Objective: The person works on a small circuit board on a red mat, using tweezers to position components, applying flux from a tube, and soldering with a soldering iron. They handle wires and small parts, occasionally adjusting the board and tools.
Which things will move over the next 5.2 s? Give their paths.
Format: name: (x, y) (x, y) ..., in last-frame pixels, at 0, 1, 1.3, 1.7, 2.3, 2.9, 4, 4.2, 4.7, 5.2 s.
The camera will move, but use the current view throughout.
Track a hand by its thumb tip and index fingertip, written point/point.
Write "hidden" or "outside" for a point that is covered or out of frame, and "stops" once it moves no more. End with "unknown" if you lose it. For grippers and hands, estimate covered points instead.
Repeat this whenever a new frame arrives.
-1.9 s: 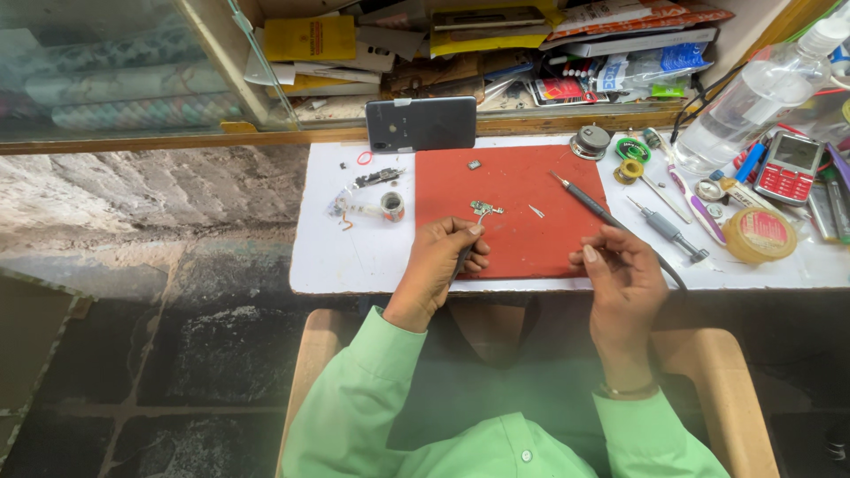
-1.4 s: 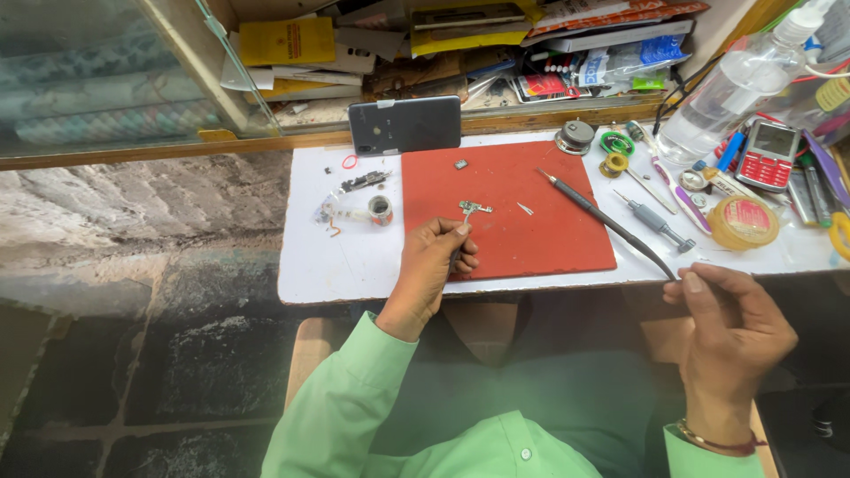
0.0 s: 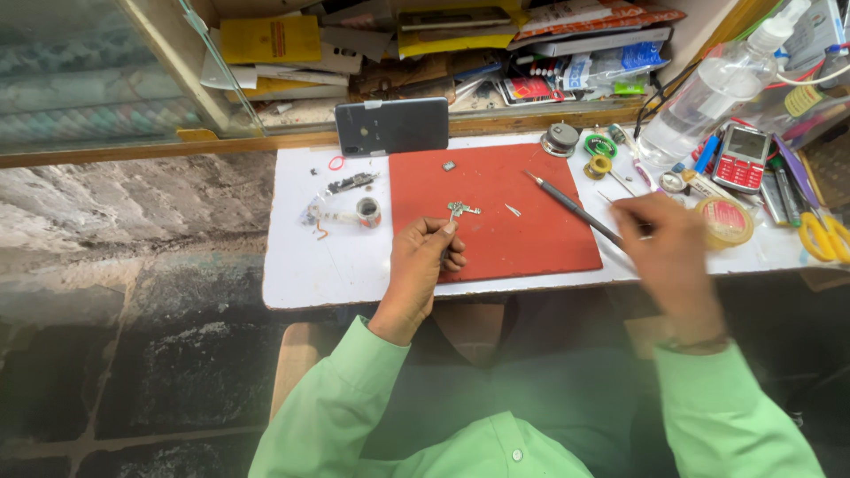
metal tweezers: (446, 232) (447, 229) (447, 228) (444, 222) (428, 212) (420, 214) (417, 214) (427, 213) stops
blue and silver flux tube: (713, 191) (713, 191) (713, 191) (628, 203) (519, 218) (477, 240) (475, 235) (485, 241) (587, 158) (604, 159)
left hand: (448, 223)/(452, 230) (450, 222)/(453, 229) (449, 222)/(453, 228) (445, 220)/(452, 225) (429, 216)/(437, 218) (425, 219)/(428, 223) (422, 214)/(425, 218) (429, 219)/(434, 222) stops
right hand: (615, 213)/(616, 207) (680, 189)/(687, 183) (743, 193)/(748, 182) (679, 184)/(674, 163) (578, 206)/(583, 192) (521, 245)/(526, 233) (608, 186)/(612, 172) (490, 266)/(490, 231) (600, 184)/(604, 158) (628, 156)/(618, 147)

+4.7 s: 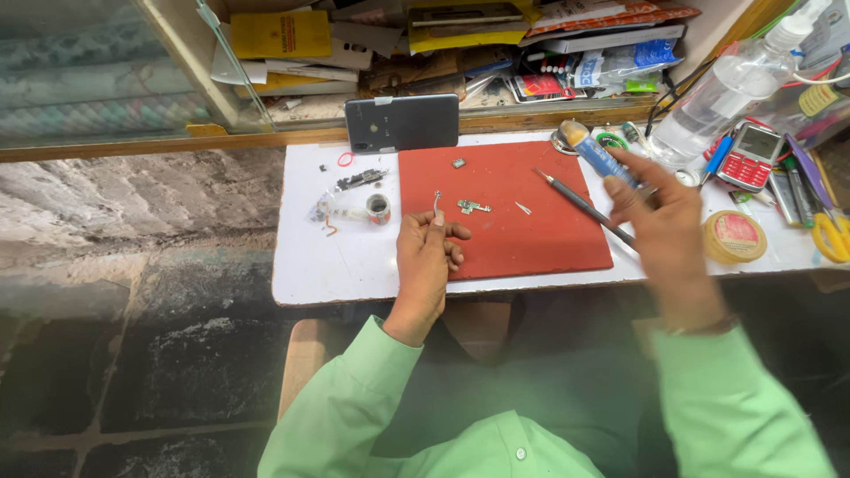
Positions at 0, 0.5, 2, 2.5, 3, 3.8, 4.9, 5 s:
blue and silver flux tube: (599, 158) (613, 160) (606, 162) (606, 163) (605, 161) (685, 180) (674, 184) (674, 184)
right hand: (612, 184)/(616, 158) (638, 157)/(628, 148) (639, 159)/(624, 153) (640, 157)/(626, 152) (638, 157)/(623, 150) (713, 192)/(714, 175) (525, 209)/(530, 213) (523, 209)/(529, 210)

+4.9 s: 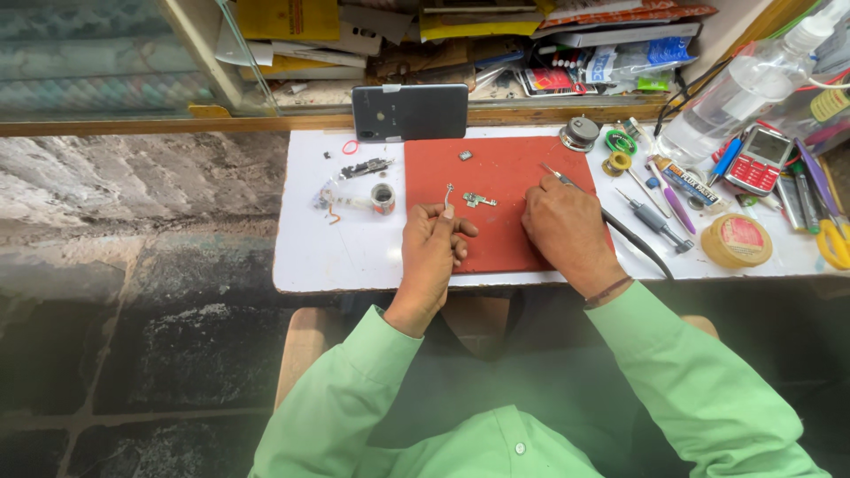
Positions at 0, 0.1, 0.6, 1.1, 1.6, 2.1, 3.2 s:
small pointed silver blade: hidden hidden (628, 163) (590, 162) (589, 164) (594, 168) (586, 163)
right hand: (534, 205)/(540, 209) (533, 204)/(539, 205) (608, 163)/(609, 156) (594, 164)/(593, 161) (594, 167)/(591, 159) (602, 171)/(602, 162) (591, 167)/(593, 160)

